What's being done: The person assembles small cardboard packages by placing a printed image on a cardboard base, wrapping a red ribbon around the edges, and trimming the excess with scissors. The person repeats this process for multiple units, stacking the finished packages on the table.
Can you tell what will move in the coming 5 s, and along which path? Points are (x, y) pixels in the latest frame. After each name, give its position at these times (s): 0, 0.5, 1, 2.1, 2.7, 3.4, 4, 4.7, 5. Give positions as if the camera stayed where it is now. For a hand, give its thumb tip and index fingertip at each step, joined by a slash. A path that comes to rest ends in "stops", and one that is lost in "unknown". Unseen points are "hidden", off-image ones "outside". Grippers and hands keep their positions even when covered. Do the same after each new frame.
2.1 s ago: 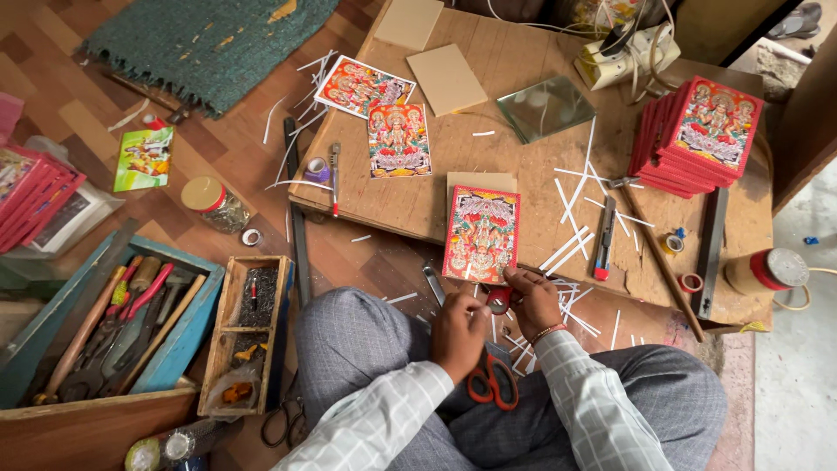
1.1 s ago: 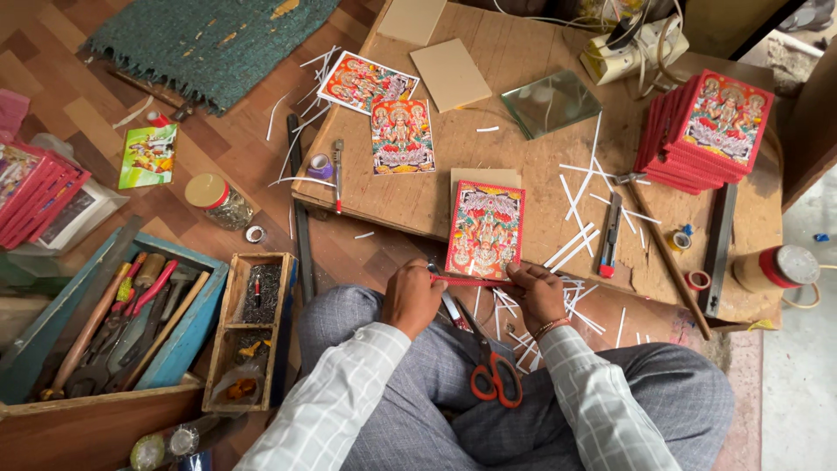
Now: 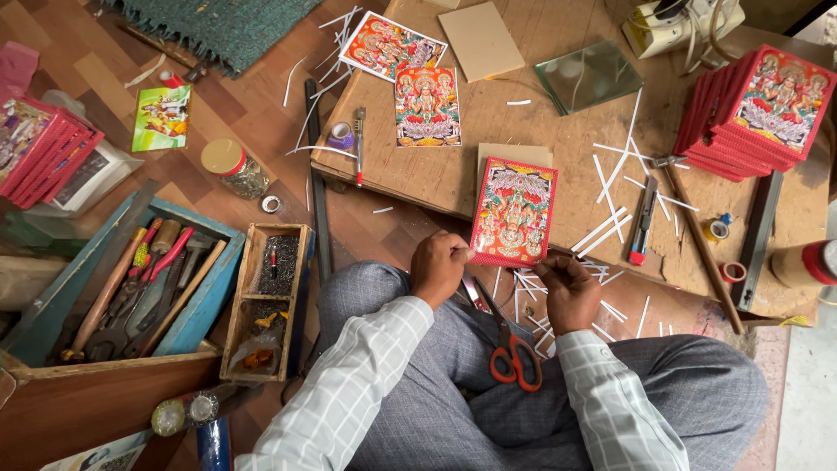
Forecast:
orange-handled scissors: (506, 339) (506, 339) (506, 339) (506, 339) (496, 333) (487, 348) (480, 326) (485, 356) (505, 332)
left hand: (473, 250)/(463, 253) (474, 249)/(464, 253) (474, 249)/(463, 251) (486, 254)/(485, 259) (483, 253)/(481, 255) (480, 252)/(479, 259) (475, 252)/(474, 266) (455, 224)/(458, 226) (425, 181)/(417, 150)
right hand: (541, 268)/(546, 263) (541, 265)/(543, 264) (541, 265)/(542, 263) (502, 258)/(507, 265) (507, 338)/(501, 336) (497, 359)/(479, 351) (491, 345)/(482, 331) (478, 377)/(501, 342) (504, 360)/(511, 344)

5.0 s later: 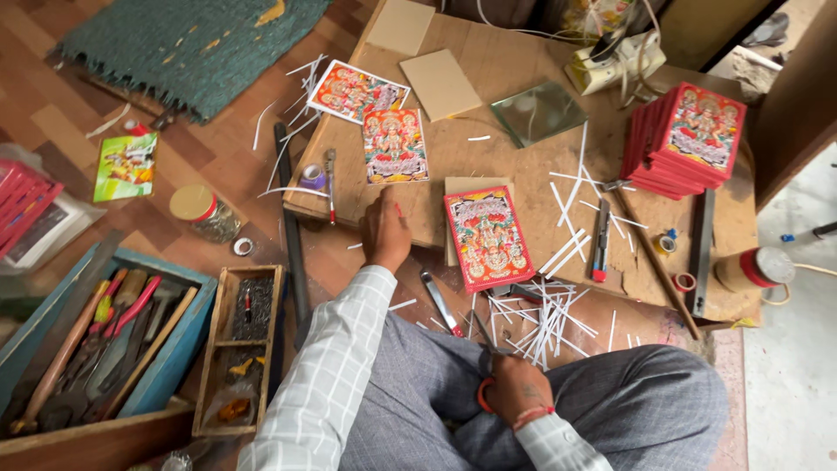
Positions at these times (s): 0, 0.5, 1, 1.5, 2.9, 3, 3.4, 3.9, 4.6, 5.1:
red-edged deity picture package: (488, 237) (488, 235) (530, 201) (485, 216) (500, 225) (499, 225) (523, 214) (516, 220) (503, 213) (487, 218)
orange-handled scissors: (490, 360) (499, 374) stops
black utility knife with red end: (602, 242) (602, 242) (602, 242) (602, 242) (602, 242) (602, 242) (602, 242) (602, 242) (607, 240) (630, 232)
left hand: (400, 216)/(391, 187) (418, 220)/(407, 205) (500, 207)/(472, 161) (450, 207)/(446, 203) (449, 204)/(450, 204) (446, 202)/(447, 201) (472, 192)/(472, 189) (477, 191)/(475, 188) (472, 191)/(473, 191) (451, 188)/(450, 185)
right hand: (490, 386)/(496, 370) (471, 274)/(467, 274) (562, 222)/(572, 209) (525, 209)/(524, 203) (556, 211)/(548, 213) (555, 210)/(552, 212) (501, 235)/(508, 211) (567, 224)/(557, 207) (597, 245)/(617, 257) (638, 243)/(646, 238)

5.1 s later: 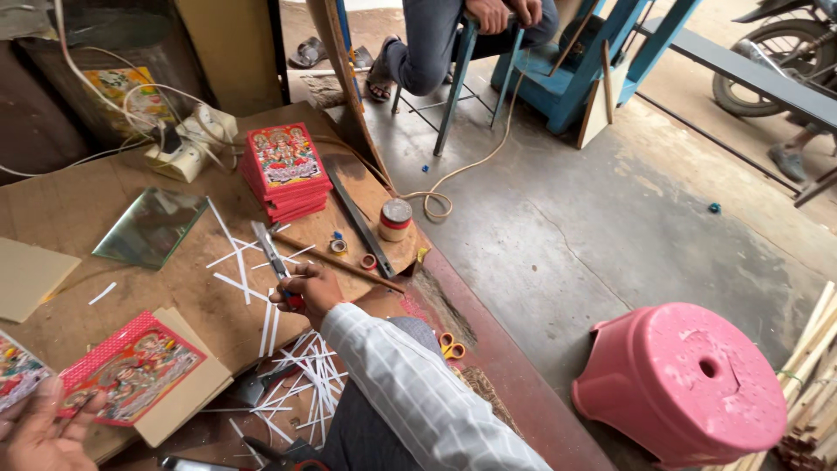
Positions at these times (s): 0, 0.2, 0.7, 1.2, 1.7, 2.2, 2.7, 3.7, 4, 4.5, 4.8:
red-edged deity picture package: (131, 372) (133, 371) (118, 372) (116, 373) (117, 376) (117, 376) (106, 380) (112, 380) (119, 380) (92, 373) (79, 378)
black utility knife with red end: (279, 268) (276, 290) (209, 325) (159, 382) (163, 383) (139, 377) (144, 401) (173, 341) (262, 292) stops
left hand: (49, 388)/(43, 387) (54, 392)/(48, 393) (54, 384)/(55, 382) (60, 387)/(76, 385) (64, 387)/(79, 388) (69, 388)/(81, 390) (62, 391)/(75, 394) (77, 401)/(88, 402) (62, 390)/(74, 392) (57, 368)/(75, 372) (40, 383)/outside
right hand: (282, 276)/(286, 267) (277, 279)/(277, 288) (237, 366)/(231, 324) (192, 401)/(171, 373) (196, 404)/(173, 375) (170, 392)/(144, 366) (172, 424)/(151, 396) (191, 378)/(190, 345) (263, 295)/(265, 292) (113, 365)/(78, 362) (110, 354)/(86, 347)

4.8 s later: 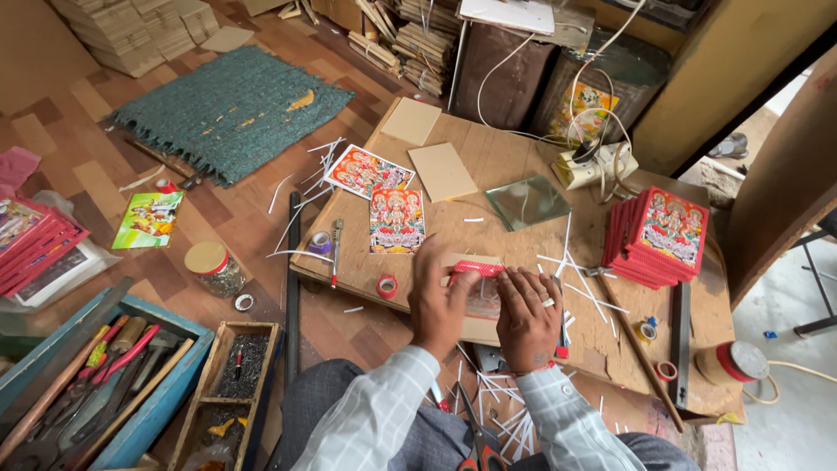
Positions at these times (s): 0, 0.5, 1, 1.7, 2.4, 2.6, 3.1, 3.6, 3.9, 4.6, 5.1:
red-edged deity picture package: (484, 288) (494, 296) (495, 301) (503, 309) (507, 300) (509, 301) (506, 308) (506, 300) (500, 300) (485, 297) (496, 300)
left hand: (470, 273)/(456, 254) (483, 288)/(488, 273) (482, 289)/(472, 279) (497, 295)/(492, 284) (480, 289)/(492, 270) (463, 292)/(479, 271) (473, 284)/(484, 261) (457, 280)/(476, 261) (465, 286)/(487, 253) (483, 286)/(486, 251) (490, 291)/(499, 275)
right hand: (504, 288)/(502, 274) (505, 288)/(512, 275) (506, 293)/(526, 275) (553, 284)/(531, 281) (441, 354)/(459, 338) (453, 353)/(461, 335) (465, 335)/(466, 315) (461, 332)/(460, 308) (514, 294)/(510, 280) (508, 291)/(503, 278) (504, 292)/(510, 281)

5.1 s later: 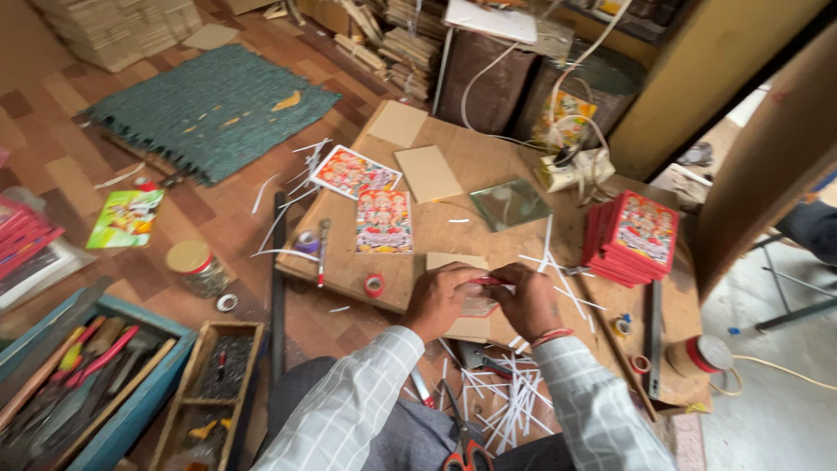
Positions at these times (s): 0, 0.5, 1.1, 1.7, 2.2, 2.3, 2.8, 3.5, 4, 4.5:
red-edged deity picture package: (479, 294) (465, 296) (494, 326) (536, 294) (658, 224) (657, 221) (653, 229) stops
printed deity picture: (383, 221) (383, 221) (383, 221) (383, 221) (383, 221) (383, 221) (383, 221) (383, 221) (396, 212) (455, 249)
plain cardboard base: (464, 323) (464, 323) (464, 323) (464, 323) (464, 274) (461, 271) (453, 276) (458, 283) (466, 263) (460, 283)
left hand: (473, 288)/(481, 272) (461, 290)/(461, 282) (475, 259)/(474, 270) (518, 347)/(520, 369) (445, 298)/(442, 304) (435, 291)/(433, 298) (443, 327)/(422, 293) (411, 241)/(383, 227) (396, 206)/(367, 194) (447, 238)/(444, 232)
right hand: (486, 289)/(491, 278) (495, 297)/(497, 285) (552, 308)/(533, 324) (592, 343)/(574, 340) (683, 241)/(675, 241) (677, 231)/(670, 240) (470, 339)/(483, 297) (473, 336)/(486, 310) (480, 303)/(490, 288) (506, 291)/(504, 283)

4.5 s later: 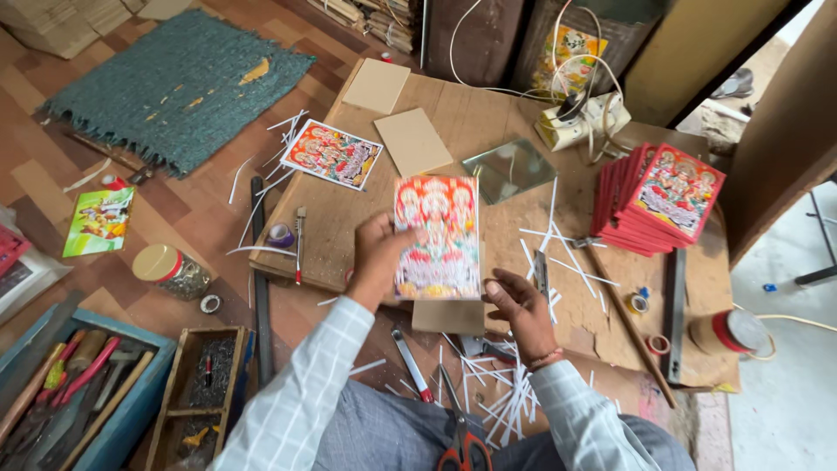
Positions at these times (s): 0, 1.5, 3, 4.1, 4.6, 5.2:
orange-handled scissors: (462, 433) (495, 432) (482, 433) (495, 423) (494, 425) (506, 420)
printed deity picture: (437, 238) (435, 310) (437, 306) (458, 329) (459, 328) (474, 343)
left hand: (420, 233)/(416, 225) (429, 348)/(431, 342) (429, 353)/(434, 350) (443, 378)/(451, 376) (443, 377)/(452, 376) (458, 396)/(462, 395)
right hand: (493, 290)/(493, 277) (476, 452)/(452, 457) (436, 469)/(439, 437) (456, 448)/(450, 437) (452, 451)/(451, 430) (474, 439)/(467, 441)

